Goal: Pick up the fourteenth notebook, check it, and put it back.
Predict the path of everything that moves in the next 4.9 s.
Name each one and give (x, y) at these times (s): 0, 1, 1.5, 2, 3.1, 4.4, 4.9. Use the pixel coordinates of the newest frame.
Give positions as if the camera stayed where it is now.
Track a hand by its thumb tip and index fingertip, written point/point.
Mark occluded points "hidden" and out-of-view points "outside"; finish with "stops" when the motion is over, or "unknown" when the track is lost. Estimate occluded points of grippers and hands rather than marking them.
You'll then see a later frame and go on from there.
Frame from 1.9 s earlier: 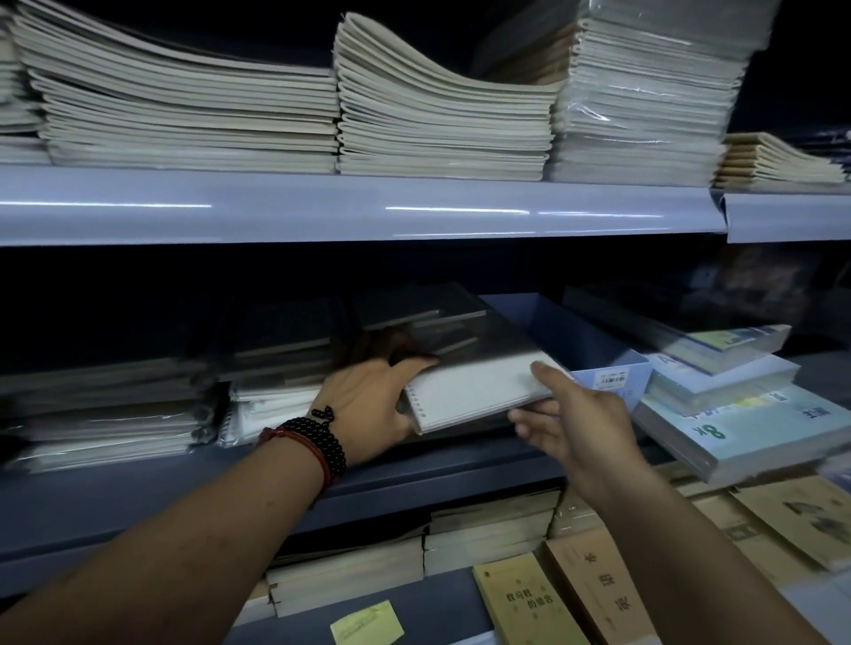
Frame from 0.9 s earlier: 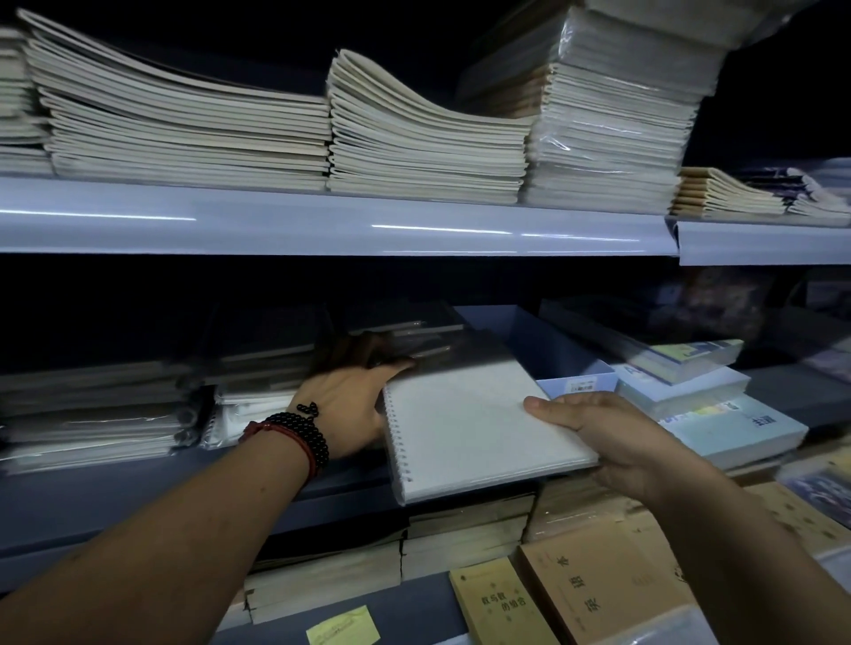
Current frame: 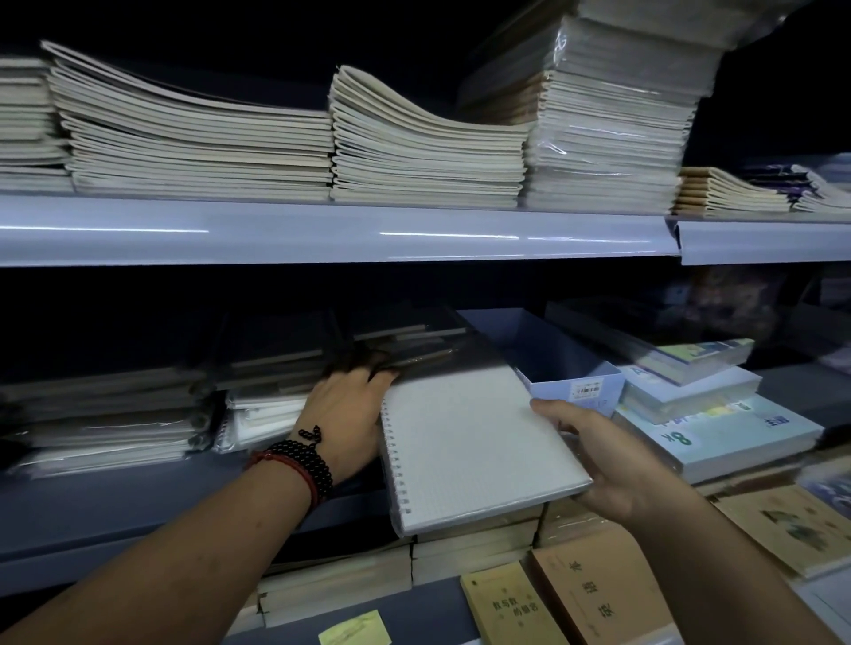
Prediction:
white spiral notebook in clear wrap: (472, 432) (493, 493) (344, 429) (240, 408) outside outside outside
small white notebook with label: hidden hidden (503, 378) (412, 343) hidden hidden hidden
left hand: (381, 407)/(399, 362) (431, 468)/(441, 450) (287, 411)/(303, 400) (187, 399)/(213, 392) outside outside unknown
right hand: (533, 400)/(527, 409) (565, 425)/(549, 440) (556, 372)/(548, 393) (430, 344)/(435, 328) (145, 408)/(151, 411) outside unknown

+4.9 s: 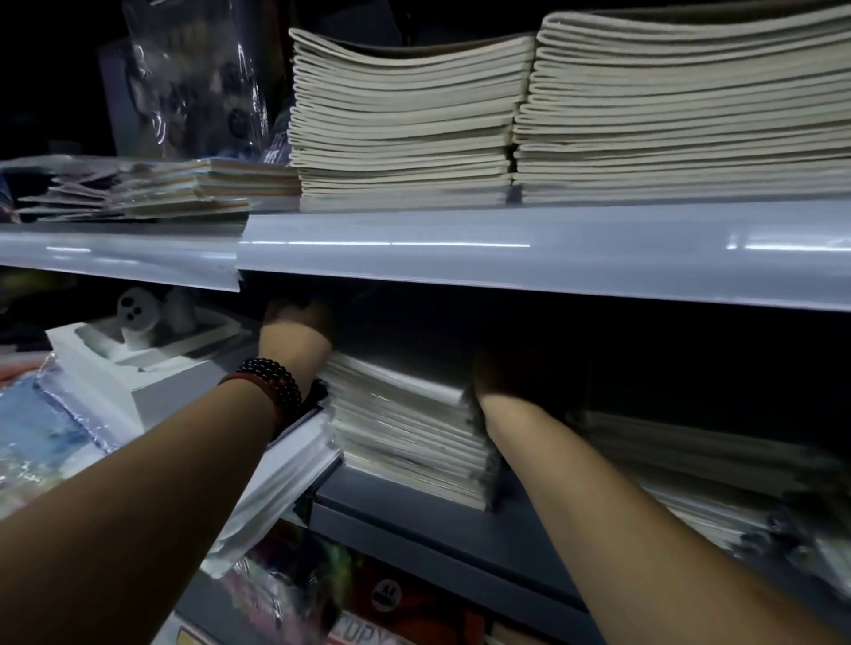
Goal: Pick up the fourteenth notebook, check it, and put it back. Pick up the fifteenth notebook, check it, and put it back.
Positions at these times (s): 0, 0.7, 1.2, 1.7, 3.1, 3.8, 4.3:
white spiral notebook in clear wrap: (414, 352) (414, 358) (420, 361) (426, 356) (399, 341) stops

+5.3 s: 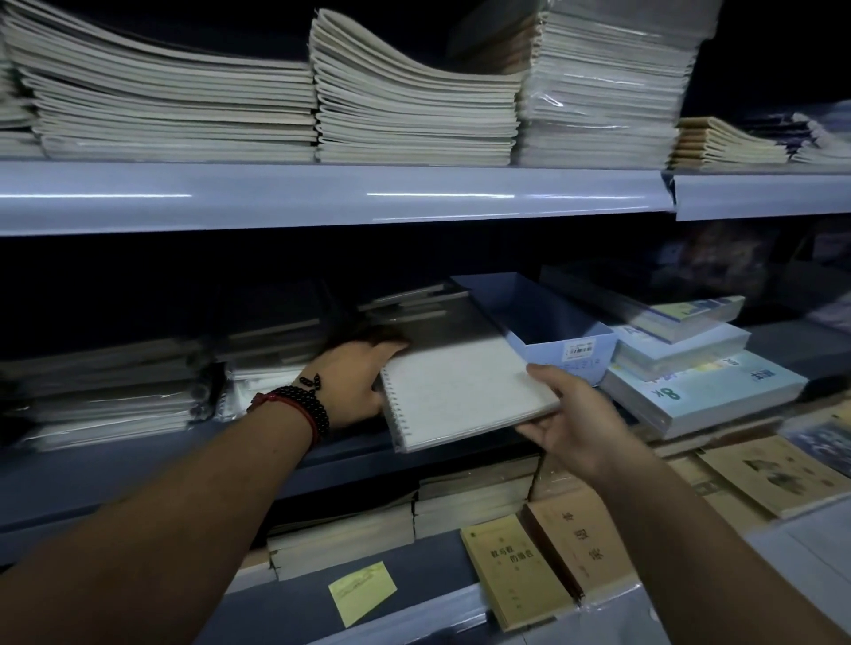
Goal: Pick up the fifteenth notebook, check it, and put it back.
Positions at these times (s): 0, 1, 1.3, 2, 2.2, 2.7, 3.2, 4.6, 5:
white spiral notebook in glossy wrap: (452, 372) (451, 402) (472, 434) (353, 370) (247, 364) outside outside outside outside
left hand: (399, 386)/(406, 337) (391, 417)/(403, 416) (404, 459)/(411, 448) (259, 470)/(265, 466) (109, 455)/(133, 449) outside outside outside (194, 464)/(207, 444)
right hand: (522, 369)/(521, 371) (506, 427)/(502, 412) (533, 481)/(527, 449) (395, 418)/(391, 391) (291, 446)/(286, 395) outside outside (108, 438)/(106, 402) (356, 407)/(351, 381)

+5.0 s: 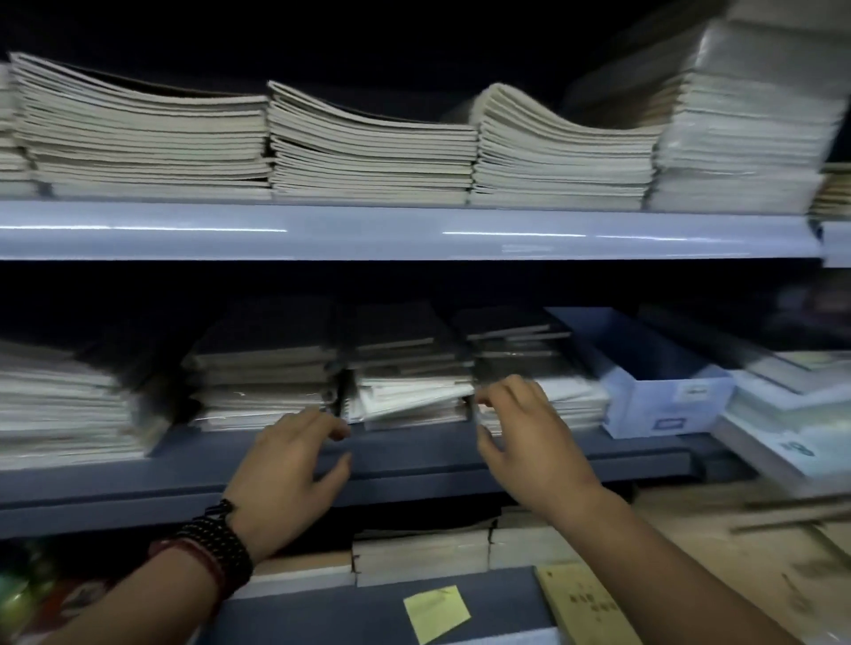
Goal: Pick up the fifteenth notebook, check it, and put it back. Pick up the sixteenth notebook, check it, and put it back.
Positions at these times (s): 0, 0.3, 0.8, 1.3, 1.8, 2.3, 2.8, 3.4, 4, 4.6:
wrapped lined spiral notebook: hidden (538, 376) (538, 376) (538, 376) (546, 378) (549, 397) (564, 416) (570, 437) (579, 452) (575, 472)
left hand: (346, 457)/(351, 441) (460, 433)/(462, 420) (512, 409)/(508, 391) (513, 413)/(512, 391) (512, 421)/(516, 393) (478, 441)/(522, 400) (499, 427)/(521, 394) (499, 424)/(519, 384) (485, 420)/(499, 403) (501, 450)/(504, 450)
right hand: (478, 424)/(474, 399) (546, 413)/(544, 388) (534, 385)/(537, 388) (527, 418)/(523, 389) (540, 418)/(530, 399) (588, 420)/(584, 450) (588, 438)/(579, 444) (618, 436)/(610, 444) (624, 446)/(599, 431) (627, 477)/(617, 470)

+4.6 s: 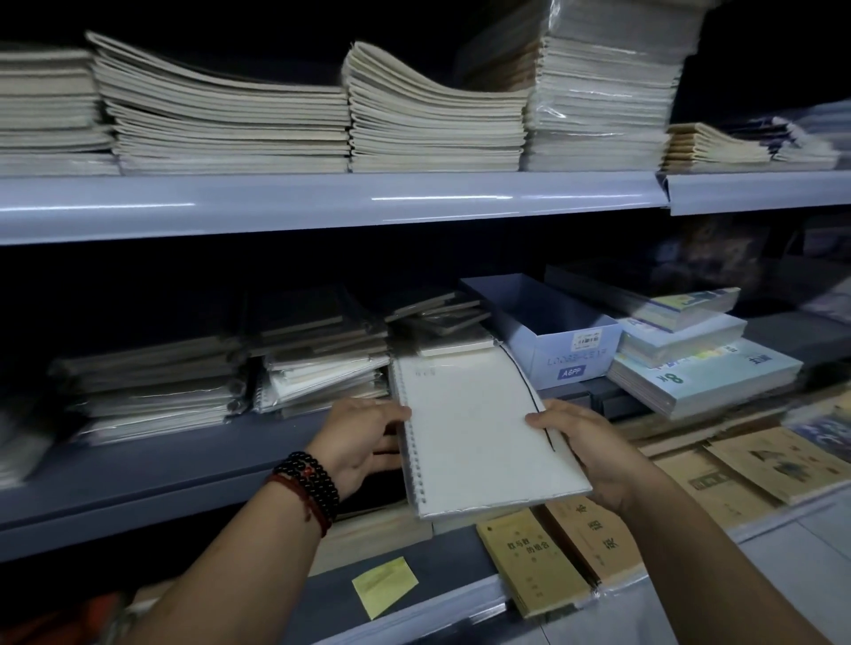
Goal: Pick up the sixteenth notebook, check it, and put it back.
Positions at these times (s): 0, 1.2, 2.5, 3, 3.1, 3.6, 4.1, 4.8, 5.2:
wrapped lined spiral notebook: (479, 426) (478, 332) (408, 346) (350, 329) (325, 329) (141, 343) outside outside outside
left hand: (411, 417)/(416, 417) (343, 325)/(373, 342) (356, 410)/(353, 396) (284, 397)/(282, 382) (256, 397)/(254, 381) (40, 411)/(34, 389) outside outside outside
right hand: (527, 423)/(520, 419) (533, 357)/(532, 378) (456, 395)/(468, 341) (396, 381)/(411, 328) (371, 381)/(387, 329) (202, 389)/(217, 350) outside outside outside

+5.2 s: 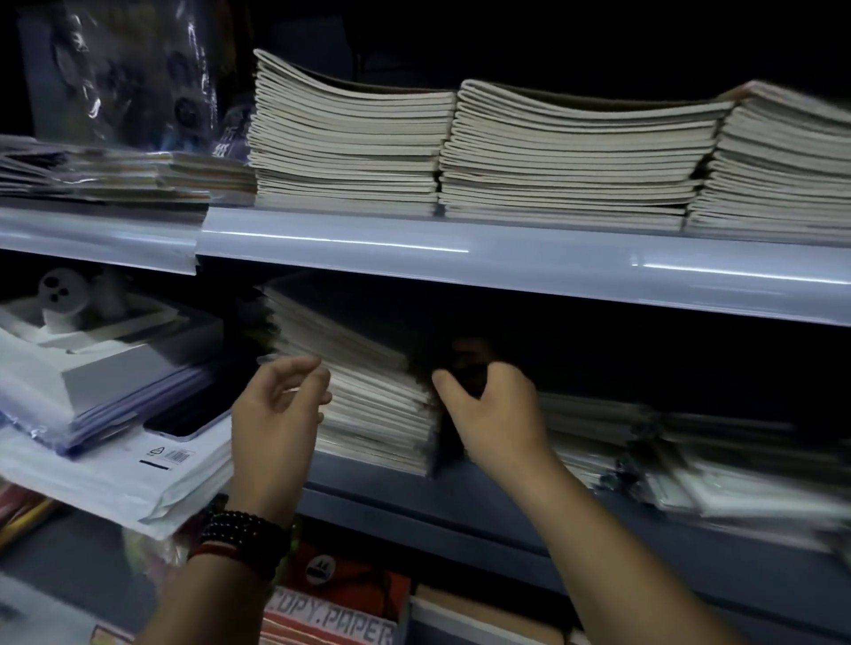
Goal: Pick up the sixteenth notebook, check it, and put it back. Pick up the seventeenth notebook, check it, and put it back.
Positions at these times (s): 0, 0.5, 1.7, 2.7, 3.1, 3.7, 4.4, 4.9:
left hand: (320, 369)/(320, 362) (608, 498)/(613, 477) outside outside outside outside outside outside
right hand: (440, 368)/(448, 382) (720, 526)/(719, 488) outside outside outside outside outside outside

